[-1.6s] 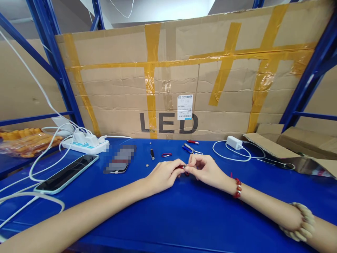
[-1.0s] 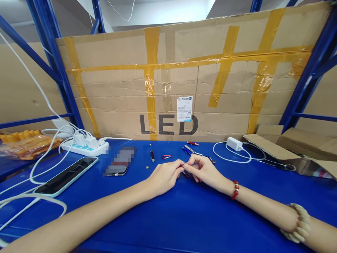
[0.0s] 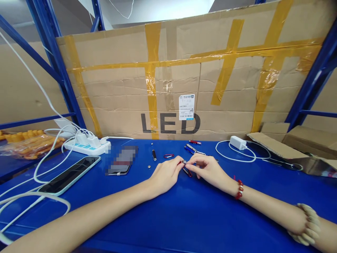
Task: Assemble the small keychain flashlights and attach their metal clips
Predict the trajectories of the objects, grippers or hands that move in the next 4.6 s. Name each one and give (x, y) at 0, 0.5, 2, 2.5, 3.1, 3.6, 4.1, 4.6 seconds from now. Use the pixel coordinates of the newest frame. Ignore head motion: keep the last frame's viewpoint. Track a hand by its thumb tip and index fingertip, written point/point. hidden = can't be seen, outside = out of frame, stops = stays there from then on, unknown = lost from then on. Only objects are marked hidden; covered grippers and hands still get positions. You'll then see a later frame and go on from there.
left hand: (183, 163)/(184, 167) (183, 164)/(183, 168) (185, 165)/(186, 165) (185, 166)/(186, 163) (184, 164)/(186, 165) (184, 164)/(186, 164) (186, 168)/(190, 170) (186, 166)/(187, 173)
right hand: (186, 164)/(186, 170) (186, 162)/(187, 166) (187, 162)/(187, 165) (187, 162)/(187, 166) (186, 162)/(186, 164) (186, 161)/(186, 162) (186, 168)/(189, 169) (190, 168)/(190, 171)

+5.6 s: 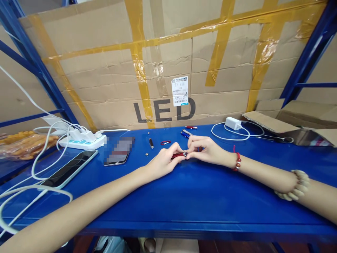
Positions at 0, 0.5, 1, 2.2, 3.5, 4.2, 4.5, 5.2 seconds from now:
small red keychain flashlight: (179, 155) (180, 153) (176, 147) stops
left hand: (184, 157)/(182, 156) (184, 157)/(188, 151) (178, 149)/(181, 150) (180, 151)/(182, 146) stops
right hand: (186, 156)/(189, 158) (182, 149)/(190, 159) (181, 146)/(182, 143) (180, 149)/(182, 148) (182, 144)/(186, 145) stops

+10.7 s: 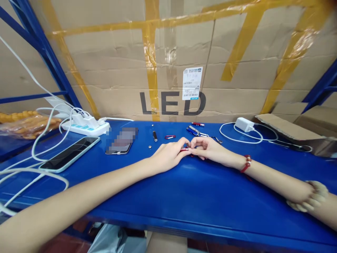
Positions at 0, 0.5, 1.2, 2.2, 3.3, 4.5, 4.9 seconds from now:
left hand: (191, 150)/(190, 147) (188, 150)/(191, 147) (187, 146)/(188, 146) (187, 149)/(186, 152) (186, 147)/(191, 148) (186, 151)/(186, 154) (188, 150)/(186, 153)
right hand: (188, 150)/(192, 151) (189, 148)/(193, 149) (189, 146)/(190, 146) (189, 147)/(193, 151) (187, 143)/(195, 153) (189, 150)/(195, 154) (188, 147)/(198, 153)

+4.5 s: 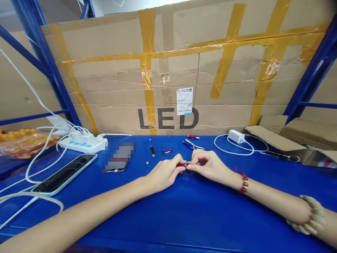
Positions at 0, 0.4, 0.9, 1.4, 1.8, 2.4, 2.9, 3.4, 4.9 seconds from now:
left hand: (183, 166)/(182, 169) (184, 166)/(183, 169) (183, 162)/(184, 163) (184, 164)/(188, 162) (185, 167)/(191, 166) (186, 167)/(189, 172) (185, 169)/(188, 172) (183, 166)/(187, 167) (186, 165)/(189, 168)
right hand: (185, 165)/(191, 170) (184, 163)/(193, 168) (183, 159)/(190, 164) (184, 160)/(192, 166) (183, 164)/(194, 168) (194, 163)/(194, 168) (191, 169)/(196, 173) (183, 166)/(194, 169) (186, 161)/(191, 163)

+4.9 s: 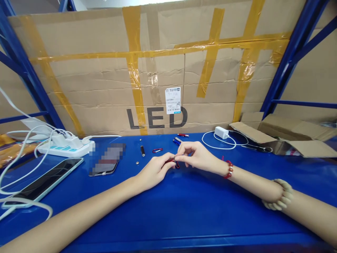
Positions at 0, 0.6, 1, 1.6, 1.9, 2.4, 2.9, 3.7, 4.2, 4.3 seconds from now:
left hand: (174, 162)/(178, 165) (172, 158)/(178, 158) (173, 158)/(175, 163) (174, 164)/(176, 165) (173, 163)/(172, 166) (171, 161)/(176, 161) (170, 160)/(174, 159) (171, 165)/(177, 164) (170, 161)/(176, 161) (169, 160)/(175, 159)
right hand: (173, 158)/(179, 160) (169, 158)/(177, 163) (176, 159)/(175, 158) (173, 163)/(180, 165) (171, 161)/(180, 166) (170, 161)/(178, 166) (172, 159)/(176, 162) (172, 163)/(182, 167) (170, 158)/(179, 165) (170, 157)/(178, 162)

